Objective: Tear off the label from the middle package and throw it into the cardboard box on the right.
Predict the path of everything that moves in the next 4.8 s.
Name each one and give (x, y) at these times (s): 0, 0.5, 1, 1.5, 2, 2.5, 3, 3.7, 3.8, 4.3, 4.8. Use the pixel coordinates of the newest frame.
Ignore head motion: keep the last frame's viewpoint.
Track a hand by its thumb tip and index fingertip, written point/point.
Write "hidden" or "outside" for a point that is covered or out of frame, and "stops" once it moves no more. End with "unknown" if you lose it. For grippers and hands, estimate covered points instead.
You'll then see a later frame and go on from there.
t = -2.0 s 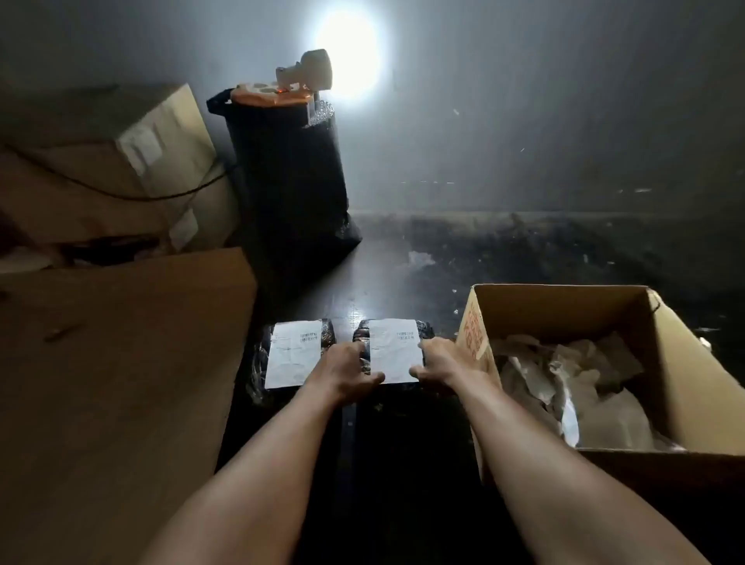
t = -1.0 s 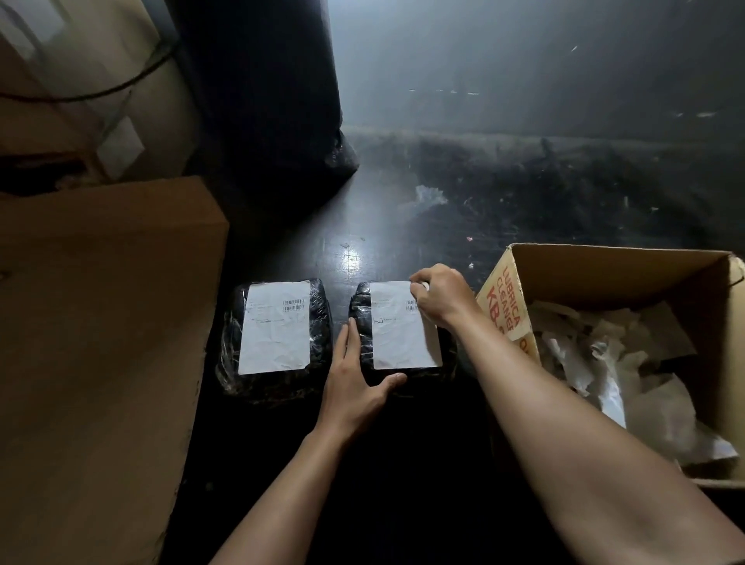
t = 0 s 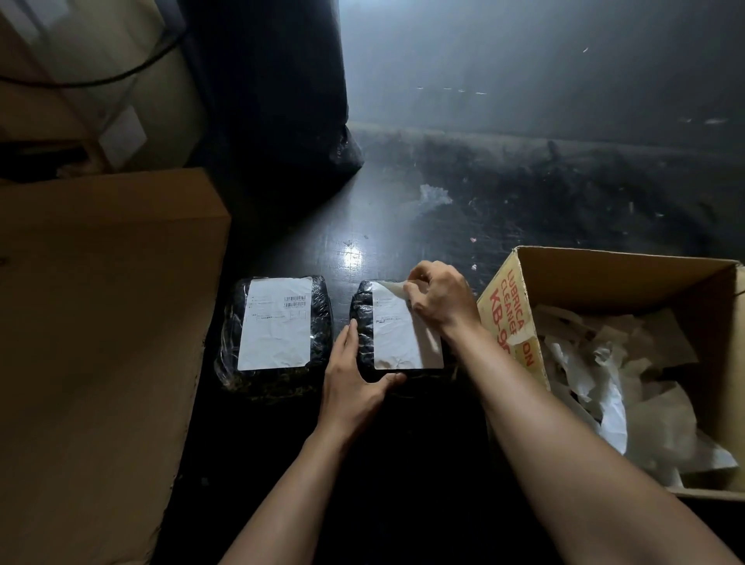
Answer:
left hand: (402, 374)/(352, 319) (413, 376)/(352, 312) (410, 378)/(353, 315) (410, 378)/(352, 316) (410, 376)/(351, 314) (414, 378)/(352, 316) (413, 379)/(351, 316) (414, 380)/(351, 317) (414, 379)/(351, 316) stops
right hand: (409, 285)/(410, 285) (385, 283)/(394, 281) (390, 290)/(390, 288) (392, 292)/(391, 291) (391, 296)/(389, 293) (394, 303)/(391, 300) (396, 302)/(393, 296) (401, 311)/(393, 307) (401, 309)/(394, 304) (409, 300)/(399, 294) (409, 303)/(398, 298)

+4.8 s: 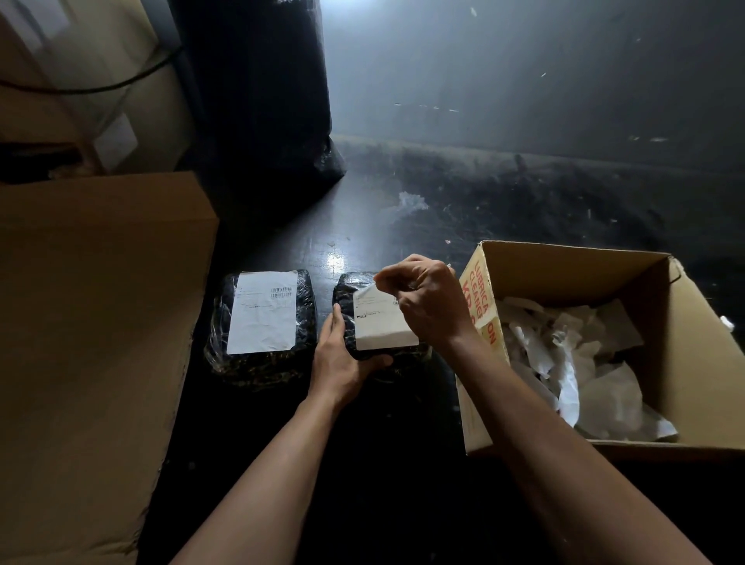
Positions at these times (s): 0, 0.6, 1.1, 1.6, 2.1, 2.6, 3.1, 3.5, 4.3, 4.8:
white shipping label: (383, 318) (387, 316) (386, 318) (409, 256) (418, 300) (549, 338) (602, 367) (587, 374) (579, 375) (569, 358)
left hand: (396, 357)/(336, 303) (395, 360)/(336, 303) (393, 359)/(336, 303) (392, 360)/(338, 303) (378, 353)/(340, 303) (447, 332)/(436, 301) (523, 361)/(494, 326) (525, 357)/(501, 308) stops
right hand: (385, 286)/(375, 281) (391, 279)/(387, 259) (400, 289)/(382, 284) (419, 224)/(411, 220) (432, 283)/(425, 266) (565, 312)/(557, 313) (618, 346)/(606, 343) (594, 351)/(588, 348) (581, 351)/(585, 357) (579, 345)/(578, 347)

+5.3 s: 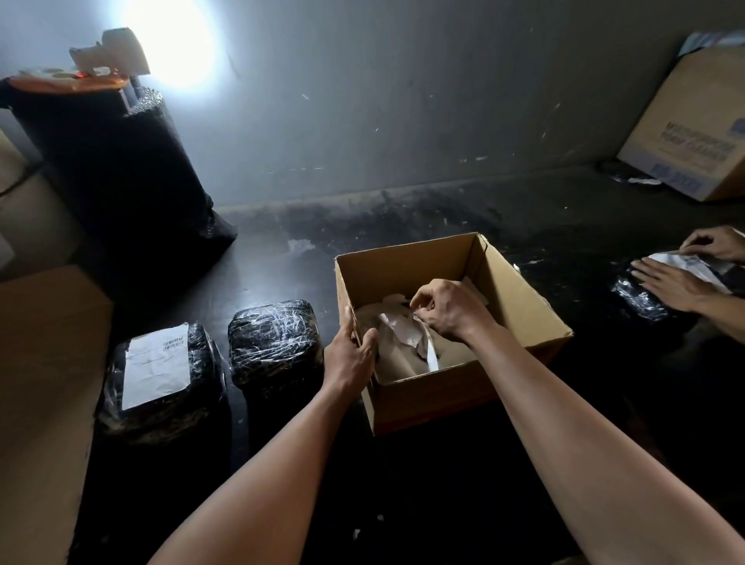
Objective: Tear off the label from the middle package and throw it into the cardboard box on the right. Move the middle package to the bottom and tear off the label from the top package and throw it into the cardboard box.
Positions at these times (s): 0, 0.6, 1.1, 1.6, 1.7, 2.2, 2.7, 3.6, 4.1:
black plastic-wrapped package: (276, 340) (276, 340) (272, 336) (275, 340) (274, 343) (275, 407) (294, 478) stops
black plastic-wrapped package: hidden hidden hidden hidden hidden (258, 366) (258, 366) (258, 366) (266, 351)
left hand: (375, 328)/(349, 302) (294, 331)/(269, 310) (272, 368)/(240, 337) (278, 377)/(224, 334) (276, 381)/(224, 336) (274, 466)/(232, 398) (294, 549)/(239, 470) (273, 412)/(238, 381) (290, 389)/(234, 357)
right hand: (421, 309)/(412, 309) (311, 316)/(321, 296) (297, 373)/(314, 326) (292, 378)/(319, 319) (290, 381)/(316, 321) (293, 454)/(323, 374) (312, 539)/(340, 443) (306, 420)/(309, 380) (296, 358)/(300, 341)

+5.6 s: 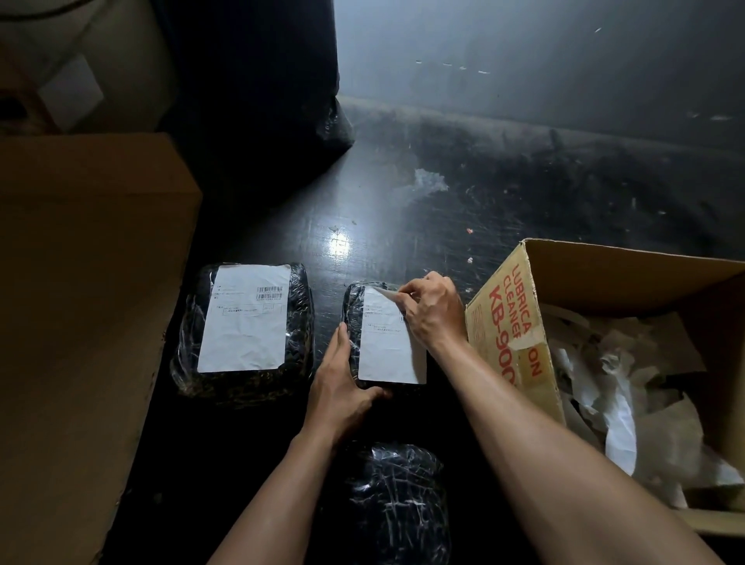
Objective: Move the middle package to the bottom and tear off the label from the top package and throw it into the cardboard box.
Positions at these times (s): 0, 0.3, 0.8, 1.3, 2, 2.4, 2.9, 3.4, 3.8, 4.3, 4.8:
black plastic-wrapped package: (390, 338) (389, 338) (389, 338) (389, 338) (391, 340) (390, 340) (390, 337) (390, 338) (390, 338) (397, 344) (412, 379)
white shipping label: (391, 337) (391, 338) (391, 339) (391, 338) (391, 348) (390, 352) (391, 348) (393, 355) (395, 354) (414, 294) (579, 319)
left hand: (390, 389)/(339, 319) (395, 386)/(342, 320) (391, 388)/(339, 321) (392, 391)/(338, 322) (394, 389)/(340, 322) (396, 392)/(339, 322) (403, 392)/(342, 318) (396, 394)/(340, 319) (396, 397)/(341, 320) (394, 382)/(343, 317) (492, 363)/(468, 302)
right hand: (393, 292)/(401, 297) (396, 300)/(397, 301) (394, 298)/(395, 301) (392, 295)/(395, 273) (391, 309)/(390, 307) (393, 319)/(393, 315) (399, 317)/(397, 315) (408, 332)/(404, 327) (412, 332)/(408, 328) (453, 285)/(448, 269) (664, 332)/(673, 325)

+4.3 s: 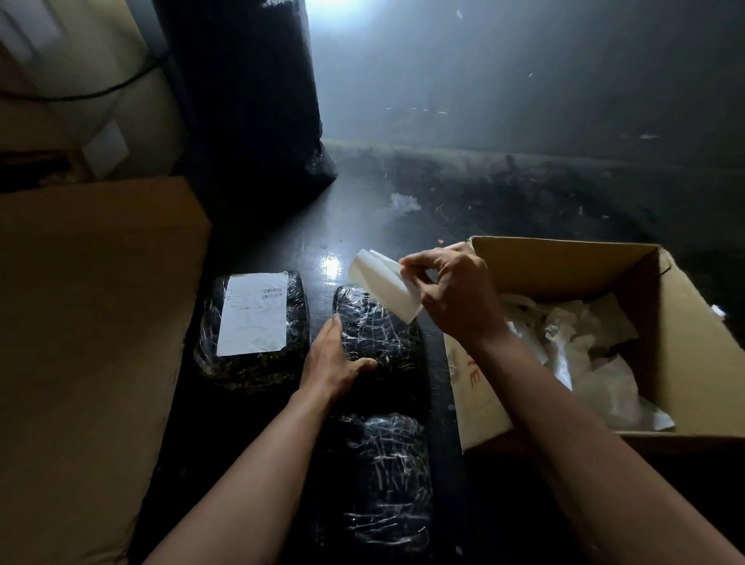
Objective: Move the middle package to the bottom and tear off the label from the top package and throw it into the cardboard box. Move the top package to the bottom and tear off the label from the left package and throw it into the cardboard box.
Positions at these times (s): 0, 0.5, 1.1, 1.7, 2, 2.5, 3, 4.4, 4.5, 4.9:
black plastic-wrapped package: (377, 330) (386, 347) (386, 347) (386, 347) (386, 347) (386, 347) (378, 337) (371, 343) (370, 354) (375, 426)
white shipping label: (385, 284) (499, 284) (587, 352) (556, 350) (546, 376) stops
left hand: (376, 361)/(333, 312) (439, 321)/(420, 280) (516, 357)/(489, 333) (519, 358)/(491, 304) (514, 356)/(487, 305) (484, 331)/(450, 306) (382, 358)/(356, 323) (371, 404)/(320, 328) (370, 420)/(317, 339) (373, 520)/(315, 414)
right hand: (407, 267)/(404, 257) (535, 276)/(541, 271) (637, 345)/(635, 346) (599, 367)/(606, 367) (601, 365)/(597, 370) (528, 347)/(534, 326) (413, 352)/(421, 339) (382, 401)/(424, 325) (383, 416)/(426, 335) (385, 524)/(434, 406)

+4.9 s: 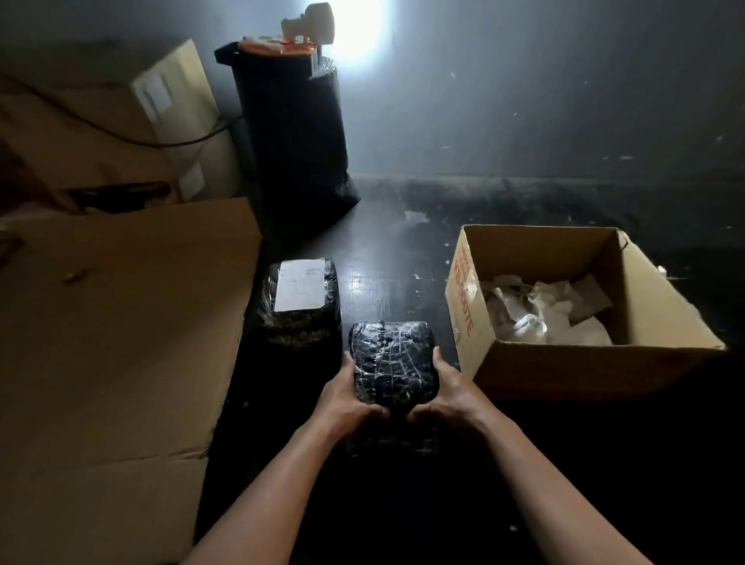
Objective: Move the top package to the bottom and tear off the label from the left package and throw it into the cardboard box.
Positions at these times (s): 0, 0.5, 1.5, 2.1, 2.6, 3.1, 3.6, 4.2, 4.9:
black plastic-wrapped package: (393, 363) (393, 383) (382, 391) stops
left hand: (392, 415)/(348, 348) (393, 441)/(351, 369) (282, 317)/(265, 300) (293, 317)/(260, 281) (297, 316)/(262, 279) (295, 315)/(259, 277) (291, 316)/(262, 281) (294, 315)/(267, 281) (292, 312)/(261, 281)
right hand: (401, 414)/(438, 342) (406, 445)/(438, 365) (311, 308)/(324, 298) (315, 269)/(324, 266) (319, 260)/(319, 261) (306, 256)/(313, 244) (307, 265)/(300, 261) (302, 256)/(304, 255) (294, 263)/(295, 263)

